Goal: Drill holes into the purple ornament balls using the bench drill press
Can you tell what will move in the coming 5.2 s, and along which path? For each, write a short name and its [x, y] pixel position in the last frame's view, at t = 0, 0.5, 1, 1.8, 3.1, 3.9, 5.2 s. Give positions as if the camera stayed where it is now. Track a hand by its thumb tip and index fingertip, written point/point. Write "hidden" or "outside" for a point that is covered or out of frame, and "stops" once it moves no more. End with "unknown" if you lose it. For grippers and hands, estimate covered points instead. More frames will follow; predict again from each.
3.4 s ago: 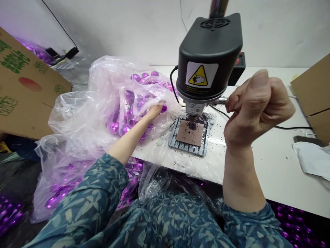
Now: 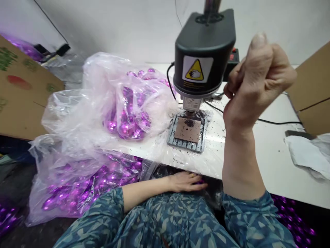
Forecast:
drill press feed lever: [225, 94] [223, 88] [223, 88] [226, 93] [225, 96] [220, 104] [221, 103]
purple ornament ball: hidden hidden hidden [181, 123] [188, 126] [188, 126] hidden
right hand: [260, 35]/[241, 79] [257, 29]/[242, 81] [262, 29]/[240, 82] [267, 36]/[244, 85] [248, 64]/[237, 105] [222, 117]/[221, 133] [257, 68]/[243, 81]

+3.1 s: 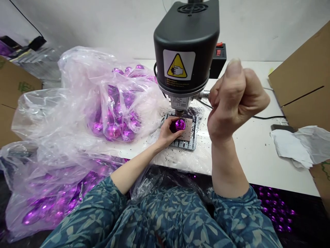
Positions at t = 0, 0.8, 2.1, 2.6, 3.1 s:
drill press feed lever: [210, 95] [208, 103] [208, 102] [206, 100] [210, 91]
left hand: [185, 131]/[179, 119] [185, 131]/[179, 120] [179, 176]/[178, 170] [178, 192]/[174, 190] [182, 188]/[177, 189]
right hand: [232, 60]/[224, 104] [210, 117]/[211, 133] [240, 64]/[229, 78] [244, 44]/[227, 72] outside/[226, 76]

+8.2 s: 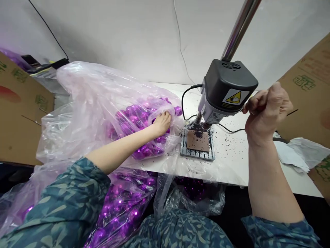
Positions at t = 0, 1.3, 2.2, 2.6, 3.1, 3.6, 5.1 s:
drill press feed lever: [244, 109] [247, 114] [249, 116] [250, 116] [255, 118] [255, 119] [242, 120]
translucent plastic bag of ornaments: [126, 114] [130, 113] [139, 114] stops
purple ornament ball: hidden [169, 120] [188, 140] [189, 139] [194, 136] [198, 137] [200, 138]
left hand: [167, 124]/[170, 118] [167, 127]/[171, 124] [183, 131]/[190, 135] [190, 136]/[187, 132] [196, 137]/[191, 131] [201, 141]/[195, 132] [202, 144]/[198, 134]
right hand: [279, 81]/[262, 106] [289, 89]/[260, 107] [287, 92]/[260, 107] [287, 94]/[260, 108] [298, 101]/[261, 111] [302, 104]/[258, 111] [257, 127]/[247, 141]

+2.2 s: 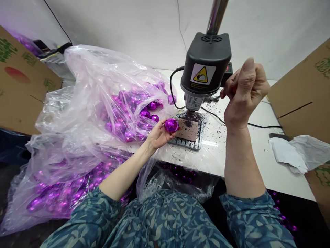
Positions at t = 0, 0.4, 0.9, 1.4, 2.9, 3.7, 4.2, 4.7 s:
drill press feed lever: [221, 96] [221, 97] [224, 98] [224, 99] [217, 103] [220, 101] stops
purple ornament ball: [171, 125] [171, 124] [180, 122] [185, 124] [188, 126] [184, 131] [182, 173] hidden
purple ornament ball: [155, 119] [155, 119] [155, 119] [155, 119] [155, 119] [155, 119] [155, 119] [158, 113]
left hand: [168, 117]/[175, 121] [173, 121]/[174, 119] [181, 124]/[180, 119] [187, 129]/[184, 120] [190, 133]/[187, 122] [188, 138]/[183, 128] [176, 157]/[181, 149] [158, 119]/[160, 111]
right hand: [254, 61]/[238, 87] [254, 64]/[237, 88] [261, 70]/[236, 92] [265, 74]/[233, 92] [226, 109]/[223, 127] [237, 81]/[222, 104] [247, 76]/[228, 108] [247, 78]/[227, 110]

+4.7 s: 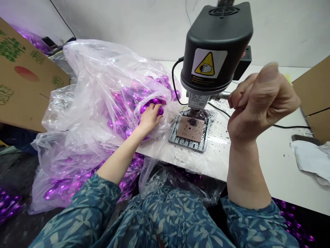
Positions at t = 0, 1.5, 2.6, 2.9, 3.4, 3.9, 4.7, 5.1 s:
drill press feed lever: [228, 97] [237, 98] [238, 95] [232, 99] [230, 103] [230, 104] [233, 94] [234, 95]
purple ornament ball: [160, 110] [191, 123] [194, 125] [193, 125] [193, 125] [193, 125] hidden hidden
left hand: [161, 117]/[162, 108] [192, 129]/[188, 118] [195, 132]/[190, 120] [195, 132]/[190, 120] [195, 132]/[190, 121] [195, 132]/[190, 120] [175, 150]/[180, 147] [158, 119]/[162, 113]
right hand: [277, 67]/[240, 112] [276, 74]/[244, 110] [281, 46]/[247, 89] [252, 90]/[239, 123] [233, 115]/[233, 133] [230, 117]/[229, 135] [279, 51]/[249, 98] [281, 52]/[249, 99]

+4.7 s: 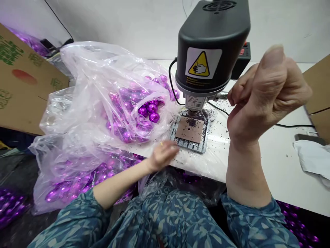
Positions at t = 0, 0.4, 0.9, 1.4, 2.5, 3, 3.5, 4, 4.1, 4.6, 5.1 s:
drill press feed lever: [228, 96] [230, 97] [232, 98] [233, 97] [236, 93] [229, 100] [227, 103] [225, 107] [228, 103] [229, 96] [229, 96]
purple ornament ball: [154, 118] [157, 115] [183, 124] [191, 123] [193, 126] [192, 126] [192, 126] [192, 126] [192, 125] [189, 181] hidden
left hand: [173, 152]/[178, 149] [157, 120]/[160, 114] [182, 120]/[178, 118] [189, 124]/[186, 118] [192, 132]/[189, 120] [191, 132]/[189, 120] [191, 132]/[188, 121] [191, 132]/[188, 121] [192, 132]/[188, 121] [190, 196]/[195, 187] [157, 113]/[156, 106]
right hand: [276, 48]/[246, 100] [278, 50]/[247, 101] [278, 54]/[249, 100] [274, 64]/[235, 91] unknown

